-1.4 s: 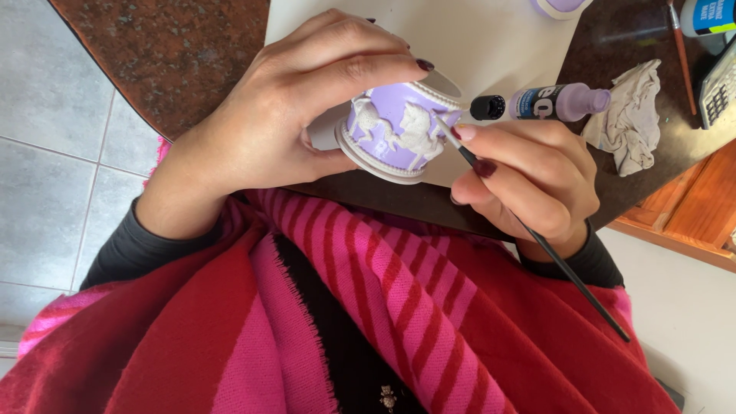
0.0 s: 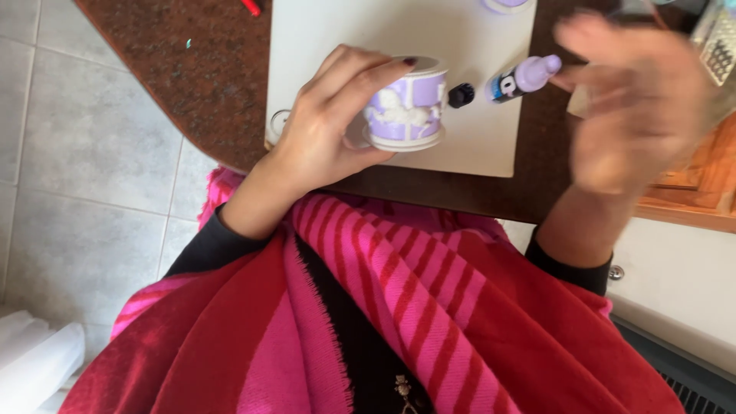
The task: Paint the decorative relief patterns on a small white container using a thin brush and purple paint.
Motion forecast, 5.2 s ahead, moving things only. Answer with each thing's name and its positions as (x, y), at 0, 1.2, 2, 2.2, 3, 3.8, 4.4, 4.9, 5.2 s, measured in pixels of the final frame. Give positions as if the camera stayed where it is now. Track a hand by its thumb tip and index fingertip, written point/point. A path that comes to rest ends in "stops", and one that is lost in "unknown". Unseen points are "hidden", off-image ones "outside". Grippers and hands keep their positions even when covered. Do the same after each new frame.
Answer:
thin black paintbrush: hidden (671, 36) (484, 165) (482, 164) (483, 164) (487, 167) (499, 167) (504, 161) (510, 159)
left hand: (400, 141)/(404, 68) (400, 150)/(399, 85) (405, 150)/(389, 83) (409, 150)/(389, 81) (407, 153)/(390, 84) (407, 155)/(391, 88) stops
right hand: (645, 104)/(623, 39) (676, 34)/(661, 52) (447, 126)/(468, 135) (443, 126)/(463, 133) (443, 126)/(465, 134) (446, 127)/(466, 135) (454, 128)/(475, 135) (459, 123)/(481, 131) (464, 123)/(487, 131)

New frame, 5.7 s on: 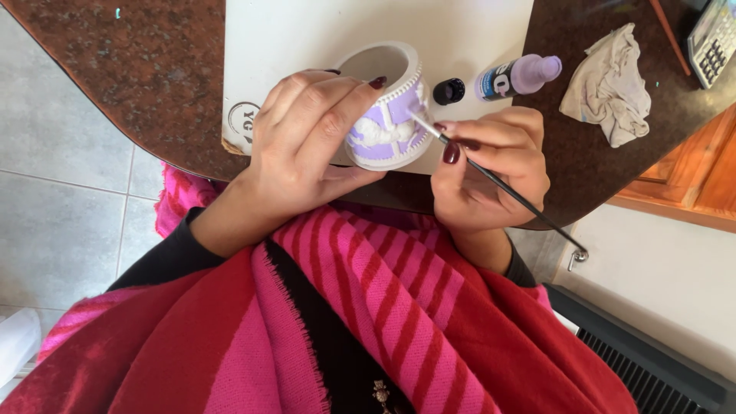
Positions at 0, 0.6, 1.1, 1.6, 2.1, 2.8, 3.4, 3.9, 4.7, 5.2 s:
thin black paintbrush: (498, 181) (533, 98) (537, 108) (540, 122) (530, 123) (469, 188) (465, 184) (509, 179) (512, 181) (675, 44)
left hand: (381, 157)/(371, 89) (384, 155)/(377, 86) (380, 152)/(371, 84) (384, 154)/(373, 85) (379, 153)/(372, 83) (377, 158)/(368, 81) (381, 157)/(367, 76) (373, 157)/(363, 80) (372, 155)/(368, 76) (365, 158)/(374, 69)
right hand: (445, 135)/(473, 144) (508, 96)/(504, 93) (484, 104)/(484, 99) (481, 114)/(486, 103) (479, 112)/(486, 102) (423, 142)/(436, 139) (422, 139)/(430, 136) (457, 146)/(461, 137) (456, 132)/(464, 129) (650, 46)/(644, 37)

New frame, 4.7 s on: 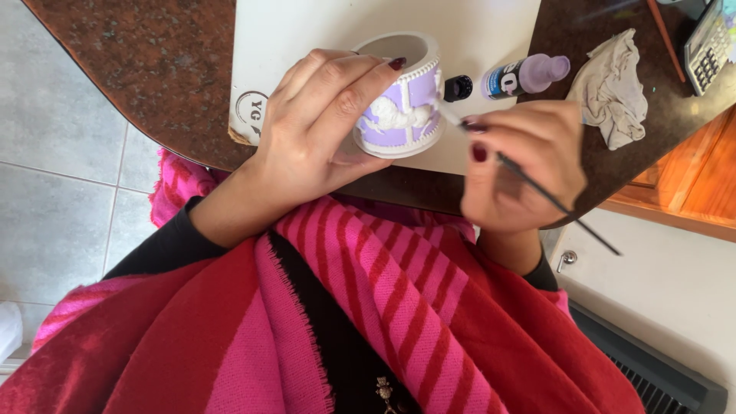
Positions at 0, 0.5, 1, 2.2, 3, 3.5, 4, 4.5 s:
small white and purple container with horse reliefs: (397, 95) (397, 103) (398, 108) (386, 111) stops
thin black paintbrush: (528, 179) (689, 51) (675, 45) (568, 136) (558, 139) (570, 145) (567, 156) (582, 158)
right hand: (474, 129)/(482, 126) (665, 52)/(658, 43) (655, 44)/(635, 51) (472, 125)/(473, 114) (471, 127)/(473, 119) (469, 129)/(472, 118) (461, 134)/(464, 122) (497, 124)/(493, 121)

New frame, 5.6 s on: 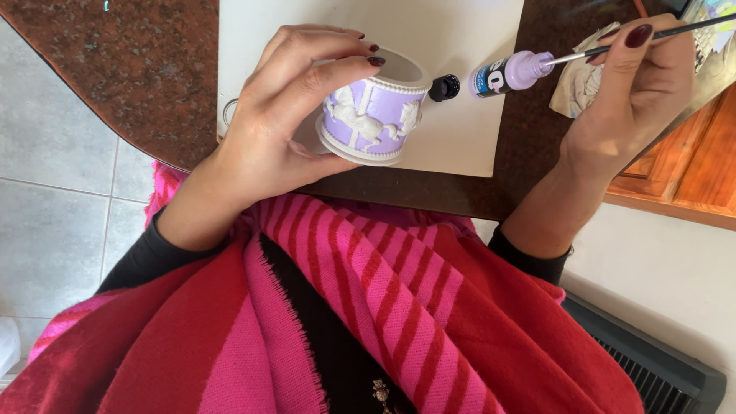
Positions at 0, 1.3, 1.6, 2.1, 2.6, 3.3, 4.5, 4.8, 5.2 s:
thin black paintbrush: (650, 37) (476, 186) (478, 185) (476, 191) (503, 178) (521, 121) (588, 113) (661, 35) (641, 15)
left hand: (374, 150)/(373, 67) (378, 148)/(365, 73) (380, 149)/(364, 76) (382, 152)/(366, 76) (377, 155)/(367, 79) (377, 156)/(371, 82) (375, 153)/(368, 74) (352, 145)/(369, 66) (346, 148)/(366, 68)
right hand: (640, 35)/(609, 53) (454, 157)/(455, 145) (455, 158)/(457, 142) (448, 160)/(448, 147) (466, 155)/(465, 141) (509, 113)/(493, 111) (561, 93)/(552, 79) (687, 40)/(685, 11) (650, 9)/(614, 31)

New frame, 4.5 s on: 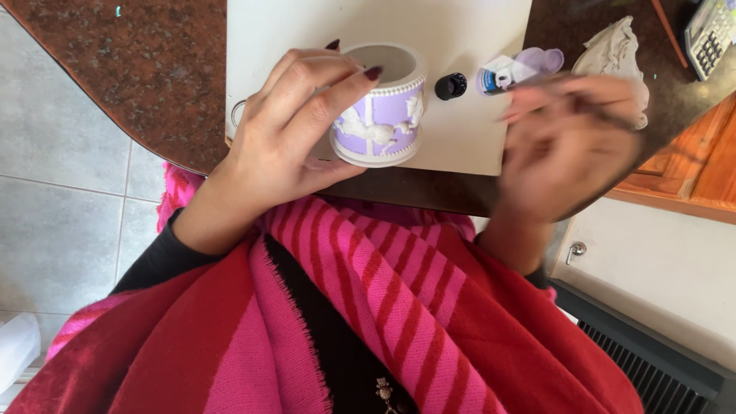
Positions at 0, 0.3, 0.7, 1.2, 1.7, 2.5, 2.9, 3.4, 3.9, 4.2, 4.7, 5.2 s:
small white and purple container with horse reliefs: (378, 106) (372, 104) (366, 109) (363, 108) (354, 115) (347, 116) (345, 109) (348, 111) stops
thin black paintbrush: (598, 113) (677, 30) (655, 9) (704, 47) (473, 232) (578, 170) (495, 187) (489, 183) (487, 184) (493, 184) (494, 163) (497, 152)
left hand: (378, 155)/(369, 76) (355, 147)/(370, 69) (348, 151)/(367, 71) (353, 145)/(360, 61) (356, 150)/(351, 69) (344, 150)/(344, 74) (334, 147)/(335, 69) (335, 147)/(336, 72) (338, 148)/(339, 76) stops
right hand: (570, 93)/(561, 78) (705, 35)/(704, 4) (665, 3)/(627, 27) (703, 56)/(696, 47) (433, 186)/(438, 179) (535, 152)/(532, 140) (472, 148)/(478, 169) (461, 145)/(464, 160) (457, 147)/(461, 158) (460, 143)/(467, 161) (463, 135)/(473, 137) (466, 128)/(476, 125)

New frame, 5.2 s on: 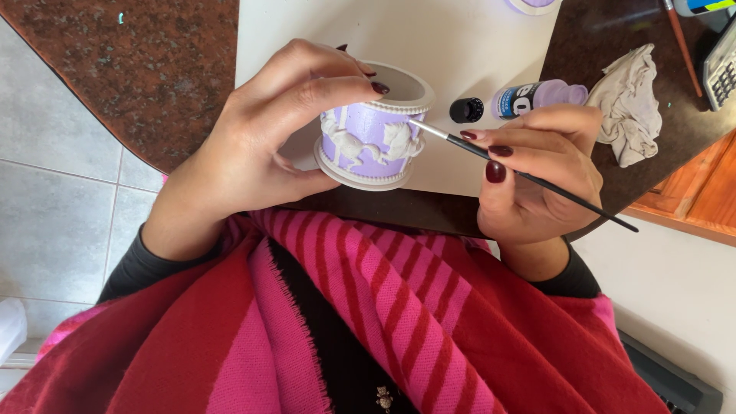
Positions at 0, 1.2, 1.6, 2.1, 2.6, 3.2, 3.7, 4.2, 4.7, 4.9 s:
thin black paintbrush: (522, 175) (510, 207) (500, 198) (509, 209) (505, 204) (559, 150) (540, 148) (554, 148) (558, 157) (579, 160)
right hand: (491, 149)/(502, 146) (483, 166)/(493, 183) (481, 163)/(483, 178) (488, 172)/(491, 190) (487, 162)/(489, 182) (529, 140)/(532, 134) (494, 128)/(498, 127) (506, 129)/(511, 126) (513, 133)/(518, 133) (529, 125)/(530, 128)

